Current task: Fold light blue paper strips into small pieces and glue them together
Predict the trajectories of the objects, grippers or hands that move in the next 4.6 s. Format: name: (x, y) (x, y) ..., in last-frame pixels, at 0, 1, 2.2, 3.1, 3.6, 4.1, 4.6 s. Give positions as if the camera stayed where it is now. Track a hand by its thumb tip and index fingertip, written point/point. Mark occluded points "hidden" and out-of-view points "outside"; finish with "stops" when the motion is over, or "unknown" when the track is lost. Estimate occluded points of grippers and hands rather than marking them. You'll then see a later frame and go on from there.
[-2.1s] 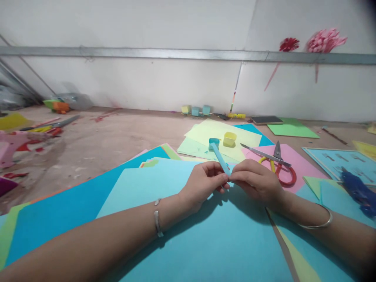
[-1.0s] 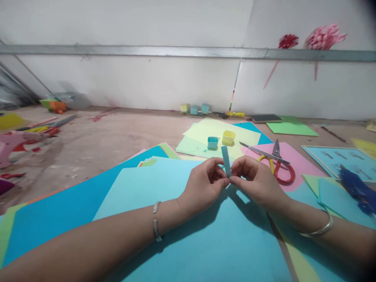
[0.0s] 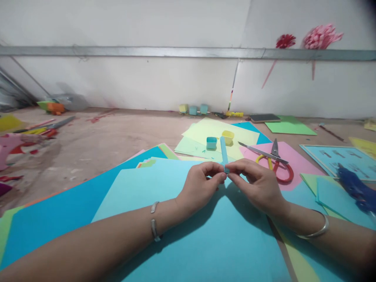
light blue paper strip: (224, 155) (227, 159) (232, 170) (229, 188) (224, 187) (227, 174) (227, 173)

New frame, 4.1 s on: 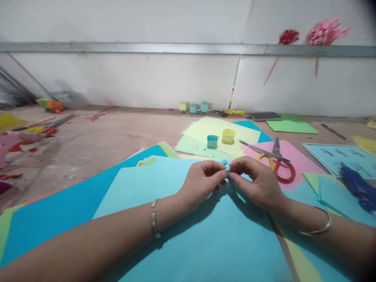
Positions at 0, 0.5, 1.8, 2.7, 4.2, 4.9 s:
light blue paper strip: (228, 172) (228, 172) (229, 181) (231, 166) (227, 183) (228, 186)
left hand: (231, 172)/(229, 174) (228, 175)/(229, 175) (227, 169)/(227, 173) (232, 170)/(229, 175) (230, 179)/(227, 177) (227, 180)/(229, 179)
right hand: (230, 173)/(229, 171) (229, 171)/(228, 170) (235, 168)/(229, 169) (235, 171)/(234, 172) (235, 176)/(228, 181) (233, 177)/(232, 177)

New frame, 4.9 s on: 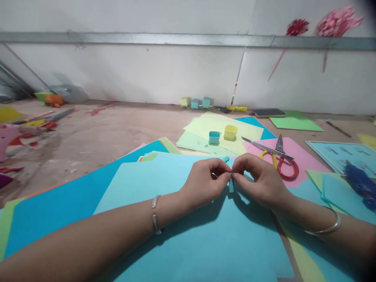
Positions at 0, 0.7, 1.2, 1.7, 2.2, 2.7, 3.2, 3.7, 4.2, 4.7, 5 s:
light blue paper strip: (231, 183) (230, 174) (233, 166) (231, 172) (231, 178) (230, 177) (232, 176) (231, 176) (232, 170) (230, 172) (230, 181)
left hand: (230, 176)/(232, 176) (234, 167)/(228, 171) (238, 175)/(232, 172) (235, 180)/(231, 177) (233, 181)/(232, 177) (233, 180)/(231, 176) (235, 178)/(231, 176) (237, 174)/(230, 177) (238, 169)/(231, 173) (234, 177)/(231, 175) (235, 178)/(232, 180)
right hand: (236, 174)/(235, 174) (235, 173)/(232, 178) (234, 169)/(237, 168) (236, 175)/(235, 177) (238, 176)/(234, 181) (239, 176)/(233, 181) (237, 174)/(233, 176) (240, 175)/(233, 181) (235, 172)/(235, 177) (232, 172)/(231, 176) (237, 180)/(247, 190)

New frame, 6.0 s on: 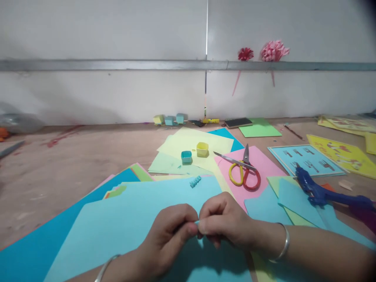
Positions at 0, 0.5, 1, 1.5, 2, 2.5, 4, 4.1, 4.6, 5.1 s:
light blue paper strip: (197, 223) (206, 234) (199, 196) (203, 188) stops
light blue paper sheet: (301, 204) (301, 204) (301, 204) (301, 204) (294, 197) hidden (235, 221) (226, 223) (181, 242) (184, 241)
left hand: (198, 224)/(192, 237) (198, 243)/(194, 249) (197, 198)/(194, 198) (189, 198)/(195, 197) stops
right hand: (196, 231)/(201, 237) (206, 233)/(223, 235) (197, 196)/(204, 208) (253, 145)/(257, 160) (292, 210)/(297, 208) unknown

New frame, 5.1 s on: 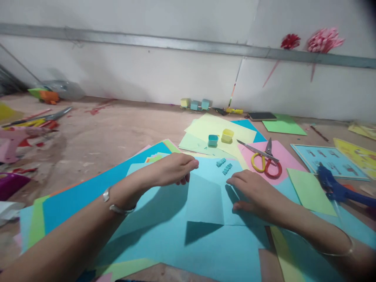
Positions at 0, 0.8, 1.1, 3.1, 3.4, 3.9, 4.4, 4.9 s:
light blue paper sheet: (216, 203) (221, 193) (221, 205) (204, 205) (208, 202) (210, 196) stops
silver craft knife: (258, 151) (258, 151) (258, 151) (256, 150) (259, 148) (246, 246) (246, 220) (245, 225)
left hand: (199, 161)/(195, 173) (197, 190)/(197, 195) (196, 196)/(196, 207) (201, 189)/(205, 173) (195, 218)/(209, 187) (206, 214)/(201, 192) (206, 211)/(203, 190) (206, 207)/(203, 190)
right hand: (236, 205)/(230, 188) (240, 190)/(243, 203) (250, 211)/(240, 208) (264, 156)/(259, 156) (274, 155)/(267, 155) (268, 242)/(264, 250) (263, 239)/(250, 218) (270, 253)/(255, 226)

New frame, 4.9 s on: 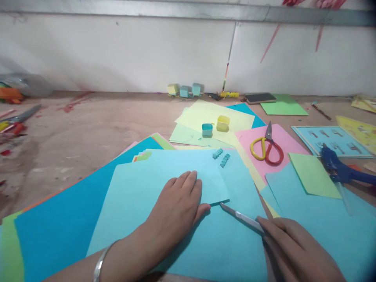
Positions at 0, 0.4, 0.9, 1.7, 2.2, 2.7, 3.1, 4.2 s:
light blue paper sheet: (207, 192) (210, 191) (210, 193) (210, 194) (210, 193) (212, 199) stops
silver craft knife: (247, 220) (249, 215) (251, 216) (248, 214) (247, 211) (245, 218) (248, 218) (238, 203)
left hand: (204, 203)/(200, 185) (203, 186)/(203, 185) (215, 204)/(222, 183) (215, 207)/(226, 191) (216, 208)/(227, 191) (219, 216)/(227, 194) (219, 215)/(227, 193) (217, 214)/(225, 192)
right hand: (275, 246)/(258, 220) (263, 235)/(254, 214) (267, 240)/(255, 215) (267, 244)/(252, 219) (268, 237)/(249, 214) (264, 245)/(249, 223) (271, 247)/(251, 224) (256, 225)/(242, 208)

